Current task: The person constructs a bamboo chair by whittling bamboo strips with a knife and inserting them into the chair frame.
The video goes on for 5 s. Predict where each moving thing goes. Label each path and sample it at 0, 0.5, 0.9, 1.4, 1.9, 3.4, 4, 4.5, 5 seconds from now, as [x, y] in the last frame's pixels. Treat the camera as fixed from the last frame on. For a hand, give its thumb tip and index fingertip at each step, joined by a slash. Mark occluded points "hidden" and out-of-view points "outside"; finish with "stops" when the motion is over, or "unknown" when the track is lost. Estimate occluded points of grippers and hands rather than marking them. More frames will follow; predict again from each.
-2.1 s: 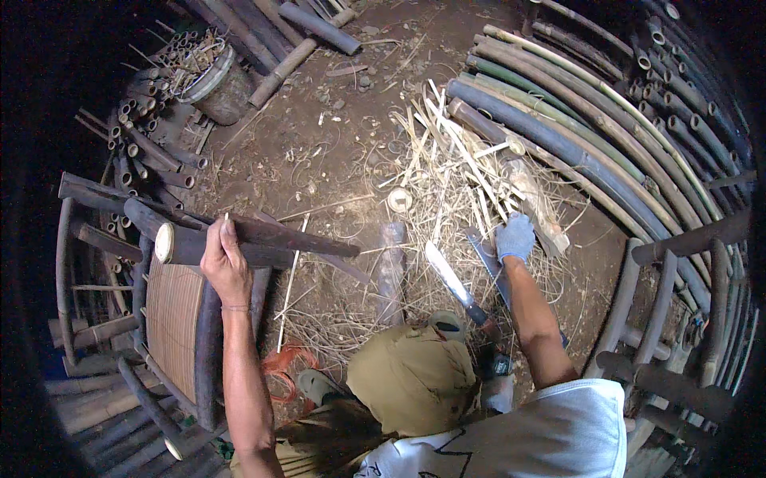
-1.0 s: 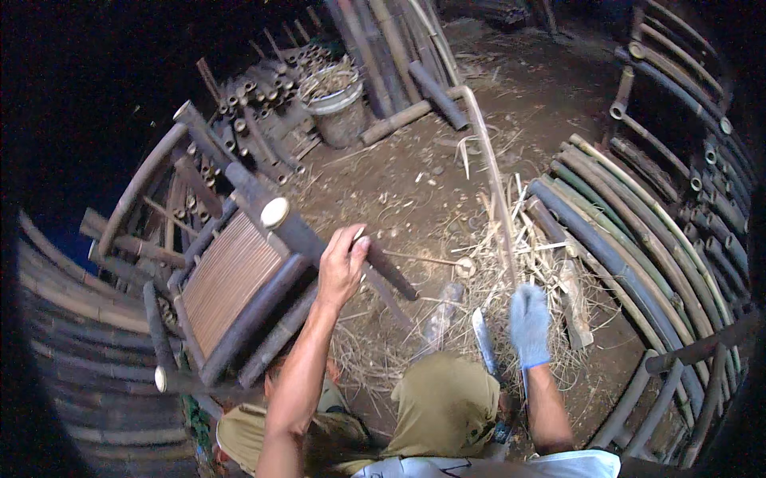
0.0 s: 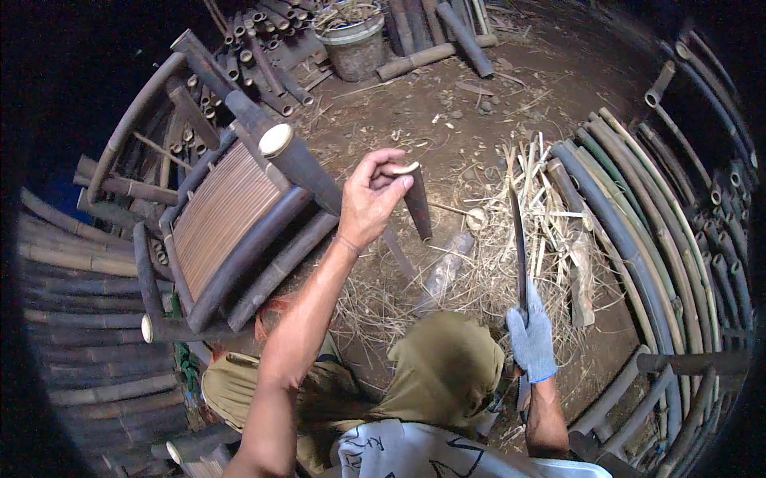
machete with wooden handle: [522, 269] [435, 213] [433, 217] [430, 214] [448, 203] [439, 247] [469, 255] [627, 240] [601, 246]
long dark-skinned bamboo slat: [416, 203] [419, 229] [414, 234] [412, 237] [427, 223] [403, 198] [370, 184] [401, 262] [401, 262]
narrow split bamboo strip: hidden hidden hidden hidden hidden [421, 184] [383, 155] [410, 174] [342, 224]
left hand: [407, 182]/[401, 159] [427, 221]/[425, 208] [427, 229]/[425, 215] [427, 227]/[423, 215] [425, 109]/[423, 90] [418, 131]/[401, 135] [318, 43]/[317, 56] [200, 89]/[221, 104] [294, 203]/[304, 195]
right hand: [512, 312]/[526, 283] [455, 280]/[463, 251] [454, 283]/[462, 262] [453, 289]/[458, 269] [464, 264]/[467, 262] [446, 265]/[451, 270] [470, 286]/[471, 293] [570, 272]/[570, 247] [545, 272]/[542, 268]

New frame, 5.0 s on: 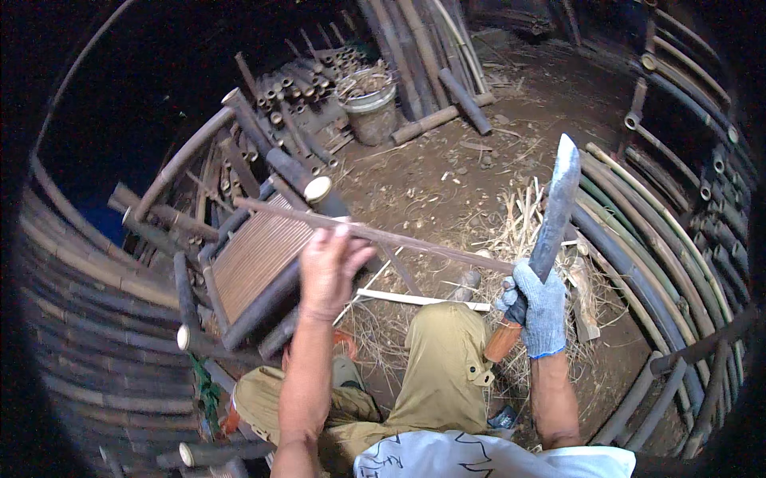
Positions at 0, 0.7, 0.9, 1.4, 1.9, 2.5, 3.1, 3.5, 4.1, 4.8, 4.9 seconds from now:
machete with wooden handle: [552, 229] [573, 285] [550, 289] [540, 311] [518, 261] [505, 204] [476, 186] [571, 239] [542, 315] [566, 336] [549, 326]
long dark-skinned bamboo slat: [421, 301] [421, 301] [421, 301] [421, 301] [421, 301] [421, 301] [421, 301] [421, 301] [448, 304] [449, 260] [441, 250]
narrow split bamboo strip: [377, 237] [506, 168] [509, 203] [510, 267] [469, 200] [469, 217] [470, 233] [573, 199] [541, 237] stops
left hand: [344, 222]/[350, 220] [442, 251]/[440, 250] [416, 309]/[422, 316] [424, 304]/[431, 311] [487, 230]/[492, 233] [468, 248]/[471, 243] [445, 257]/[452, 259] [411, 300]/[415, 307] [456, 302]/[457, 302] [405, 218]/[404, 212] [403, 206]/[398, 195]
right hand: [525, 266]/[524, 266] [558, 294]/[560, 299] [539, 303]/[539, 307] [533, 332]/[533, 336] [500, 290]/[498, 297] [487, 230]/[487, 231] [459, 223]/[466, 235] [567, 253]/[579, 243] [532, 345]/[530, 350] [540, 353]/[540, 355] [532, 346]/[532, 347]

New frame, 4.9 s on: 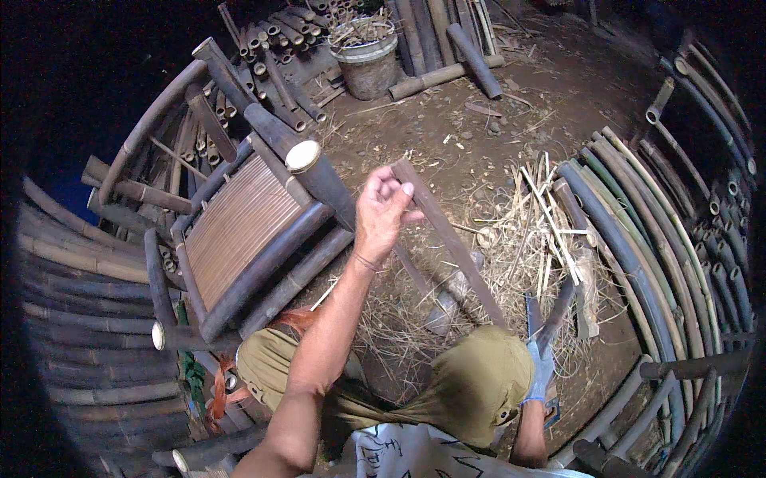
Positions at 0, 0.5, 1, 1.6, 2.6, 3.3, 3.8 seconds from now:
machete with wooden handle: [553, 323] [528, 243] [468, 231] [464, 237] [484, 218] [463, 250] [463, 268]
long dark-skinned bamboo slat: [455, 246] [453, 218] [460, 238] [462, 246] [471, 223] [453, 226] [456, 213]
narrow split bamboo strip: hidden hidden hidden hidden hidden [459, 218] [465, 202]
left hand: [410, 187]/[403, 170] [435, 194]/[426, 171] [454, 234]/[451, 214] [458, 242]/[457, 226] [497, 159]/[486, 160] [473, 161]/[465, 163] [471, 143]/[462, 139]
right hand: [534, 343]/[533, 343] [533, 299]/[527, 298] [484, 295]/[485, 288] [482, 301]/[484, 294] [493, 259]/[493, 265] [477, 277]/[482, 275] [474, 295]/[476, 299]

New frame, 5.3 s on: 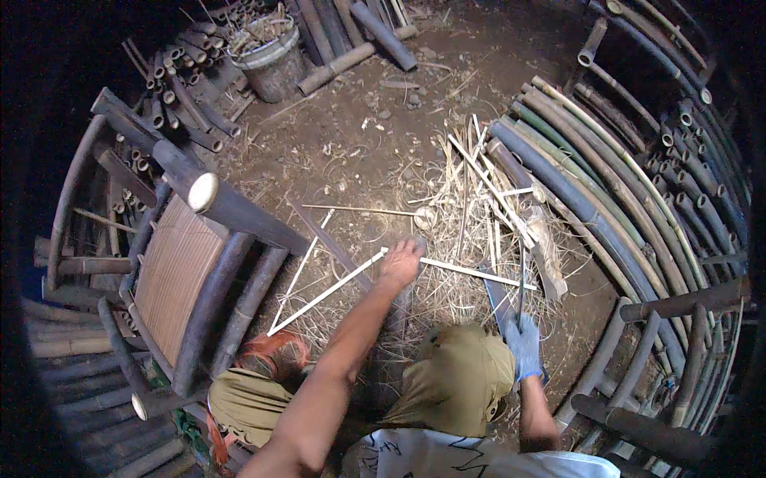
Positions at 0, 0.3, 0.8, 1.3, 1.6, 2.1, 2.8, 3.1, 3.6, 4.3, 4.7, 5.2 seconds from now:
machete with wooden handle: [521, 293] [517, 316] [402, 203] [342, 252] [332, 283] [388, 212] [394, 232] [500, 131] [349, 320] [418, 219] [361, 318] [545, 133]
long dark-skinned bamboo slat: [467, 270] [452, 269] [344, 214] [345, 277] [331, 275] [370, 292] [369, 303] [355, 318] [347, 280] [357, 302] [386, 296] [392, 354]
left hand: [415, 260]/[419, 249] [429, 268]/[430, 266] [347, 285]/[355, 266] [355, 369]/[346, 335] [342, 374]/[340, 344] [360, 398]/[352, 368] [353, 415]/[350, 390] [338, 430]/[351, 416] [357, 362]/[377, 355] [338, 388]/[366, 368] [363, 370]/[386, 342] [345, 441]/[366, 413]
right hand: [508, 322]/[514, 321] [503, 351]/[508, 351] [432, 246]/[452, 223] [387, 294]/[416, 266] [388, 323]/[422, 294] [416, 269]/[447, 258] [430, 270]/[456, 251] [512, 183]/[516, 179] [394, 349]/[413, 315] [452, 274]/[470, 260] [407, 349]/[434, 318] [549, 190]/[550, 193]

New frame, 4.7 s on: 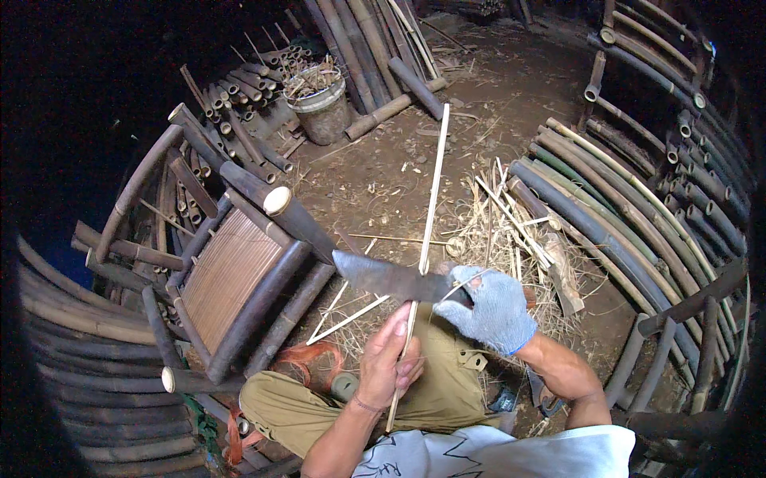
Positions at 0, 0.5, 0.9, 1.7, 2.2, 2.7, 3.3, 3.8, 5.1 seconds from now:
machete with wooden handle: [405, 283] [535, 156] [408, 289] [431, 231] [451, 160] [395, 257] [385, 288] [442, 201] [496, 163]
long dark-skinned bamboo slat: [424, 263] [425, 321] [429, 254] [262, 338] [409, 295] [396, 267] [392, 259] [390, 301] [433, 296]
left hand: [402, 323]/[421, 308] [377, 400]/[398, 381] [414, 318]/[431, 315] [351, 293]/[351, 282] [392, 346]/[409, 332] [388, 341]/[384, 318] [381, 342]/[378, 318] [379, 361]/[387, 339] [398, 397]/[398, 369]
right hand: [437, 307]/[458, 289] [540, 196]/[545, 202] [436, 317]/[459, 295] [425, 292]/[431, 304] [440, 210]/[447, 214] [426, 283]/[446, 266] [416, 313]/[440, 290] [469, 243]/[484, 242] [502, 214]/[508, 216]

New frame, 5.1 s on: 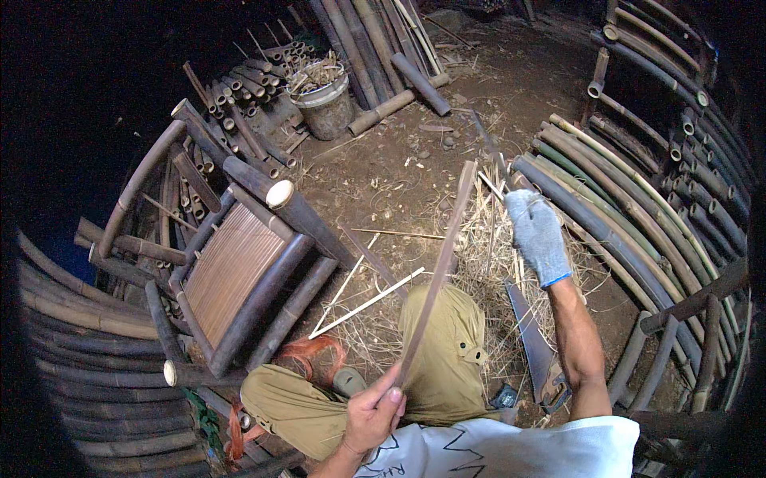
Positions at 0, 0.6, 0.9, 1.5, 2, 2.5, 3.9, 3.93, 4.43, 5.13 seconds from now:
machete with wooden handle: [497, 158] [494, 155] [404, 272] [517, 154] [396, 288] [524, 168] [535, 195] [532, 194] [502, 168] [269, 175]
long dark-skinned bamboo slat: [433, 289] [415, 290] [404, 271] [406, 312] [415, 281] [407, 331] [442, 326] [445, 330] [230, 191] [198, 263]
left hand: [398, 390]/[398, 362] [395, 375]/[395, 352] [389, 354]/[386, 332] [378, 397]/[382, 377] [391, 322]/[412, 312] [365, 393]/[383, 366] [409, 374]/[420, 353] [415, 373]/[425, 351] [219, 197]/[242, 177] [211, 239]/[210, 240]
right hand: [503, 208]/[509, 211] [506, 212]/[513, 213] [434, 299]/[458, 284] [531, 192]/[536, 197] [429, 313]/[453, 286] [526, 210]/[535, 212] [530, 208]/[533, 208] [530, 207]/[530, 210] [490, 198]/[490, 201] [284, 170]/[287, 166]

